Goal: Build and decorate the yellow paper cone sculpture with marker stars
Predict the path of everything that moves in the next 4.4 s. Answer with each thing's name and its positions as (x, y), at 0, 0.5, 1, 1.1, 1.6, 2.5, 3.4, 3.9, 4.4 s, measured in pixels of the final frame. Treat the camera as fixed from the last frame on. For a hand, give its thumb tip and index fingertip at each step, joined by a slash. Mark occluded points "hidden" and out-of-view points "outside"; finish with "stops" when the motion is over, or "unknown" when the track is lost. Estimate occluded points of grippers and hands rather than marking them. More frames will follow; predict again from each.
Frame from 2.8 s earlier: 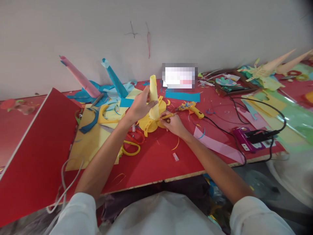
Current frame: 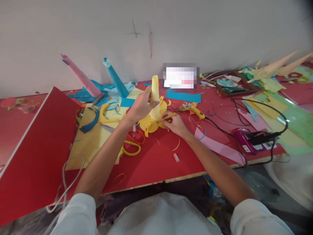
yellow paper cone sculpture: (155, 106) (150, 98) (154, 105) (155, 105) stops
yellow marker pen: (169, 116) (186, 113) (171, 118) (169, 119) (168, 117) stops
left hand: (159, 103)/(158, 90) (155, 90)/(147, 76) (161, 101)/(153, 95) (161, 102)/(154, 96) (161, 103)/(156, 96) (162, 103)/(156, 97) (162, 104)/(156, 98) (162, 103)/(156, 99) (165, 104)/(157, 100)
right hand: (160, 119)/(162, 119) (177, 109)/(176, 110) (163, 119)/(165, 119) (161, 122)/(163, 122) (159, 121)/(160, 121) (159, 123)/(160, 122) (160, 122)/(160, 121) stops

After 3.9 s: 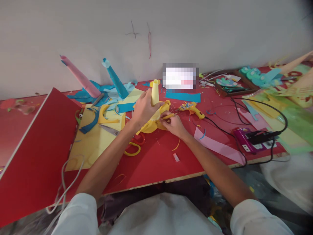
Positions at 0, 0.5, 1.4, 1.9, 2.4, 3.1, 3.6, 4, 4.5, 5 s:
yellow paper cone sculpture: (155, 106) (155, 107) (155, 106) (155, 106) (155, 106) (155, 106) (155, 106) (155, 106) (156, 107) (151, 98)
yellow marker pen: (168, 117) (167, 116) (167, 117) (167, 116) (168, 116) (168, 116) (168, 116) (168, 117) (167, 117) (191, 110)
left hand: (161, 103)/(155, 99) (165, 104)/(157, 99) (163, 103)/(155, 103) (163, 103)/(155, 102) (162, 102)/(156, 102) (161, 103)/(156, 102) (161, 103)/(155, 102) (162, 103)/(155, 102) (161, 107)/(158, 103) (157, 99)/(151, 87)
right hand: (159, 120)/(160, 120) (159, 120)/(160, 119) (159, 121)/(160, 122) (158, 120)/(161, 120) (158, 120)/(161, 120) (158, 120)/(161, 120) (158, 120)/(161, 120) (157, 121)/(160, 121) (158, 119)/(161, 120) (180, 108)/(180, 109)

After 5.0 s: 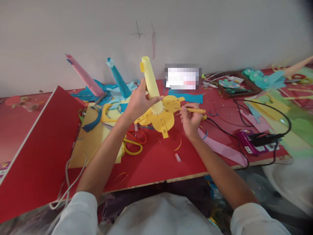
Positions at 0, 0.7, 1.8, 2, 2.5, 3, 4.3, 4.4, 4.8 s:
yellow paper cone sculpture: (155, 98) (159, 106) stops
yellow marker pen: (194, 110) (170, 116) (170, 116) (171, 116) (169, 117) (171, 115) stops
left hand: (161, 99)/(154, 86) (164, 107)/(158, 100) stops
right hand: (183, 108)/(183, 109) (163, 119)/(164, 118) (163, 119)/(163, 119) (164, 120)/(164, 119) (162, 120)/(163, 119) (163, 119)/(164, 119) stops

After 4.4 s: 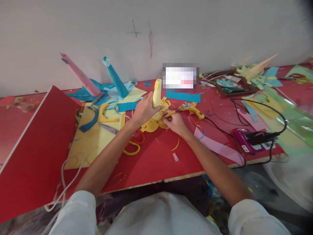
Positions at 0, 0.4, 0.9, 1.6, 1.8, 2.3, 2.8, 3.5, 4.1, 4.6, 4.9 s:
yellow marker pen: (169, 114) (169, 115) (168, 116) (175, 113) (187, 111) (183, 110) (173, 117) (176, 114) (169, 116) stops
left hand: (162, 107)/(156, 100) (162, 107)/(156, 100) (162, 106)/(157, 99) (160, 109)/(160, 103) (158, 102)/(156, 94) (164, 108)/(159, 99) (159, 105)/(156, 96) (159, 105)/(155, 95) (159, 107)/(155, 100) (159, 104)/(153, 97) (161, 98)/(155, 91)
right hand: (162, 119)/(163, 118) (162, 119)/(163, 118) (160, 119)/(161, 119) (164, 115)/(166, 115) (176, 108)/(177, 110) (173, 109)/(174, 113) (166, 115)/(163, 115) (167, 113)/(163, 116) (161, 118)/(159, 120) stops

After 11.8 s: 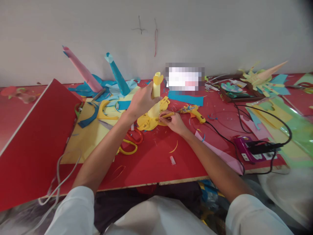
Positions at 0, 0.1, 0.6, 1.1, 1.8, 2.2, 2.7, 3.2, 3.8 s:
yellow marker pen: (167, 116) (167, 115) (175, 113) (186, 111) (185, 112) (173, 117) stops
left hand: (160, 99)/(156, 92) (160, 99)/(157, 91) (159, 99)/(158, 83) (162, 99)/(159, 86) (160, 98)/(162, 88) (158, 94)/(156, 87) stops
right hand: (159, 117)/(160, 118) (159, 117)/(160, 119) (166, 113)/(166, 114) (177, 108)/(176, 108) (176, 109)/(174, 107) (164, 116)/(163, 115) (163, 117)/(161, 115) (163, 117)/(161, 116) (163, 116)/(162, 113)

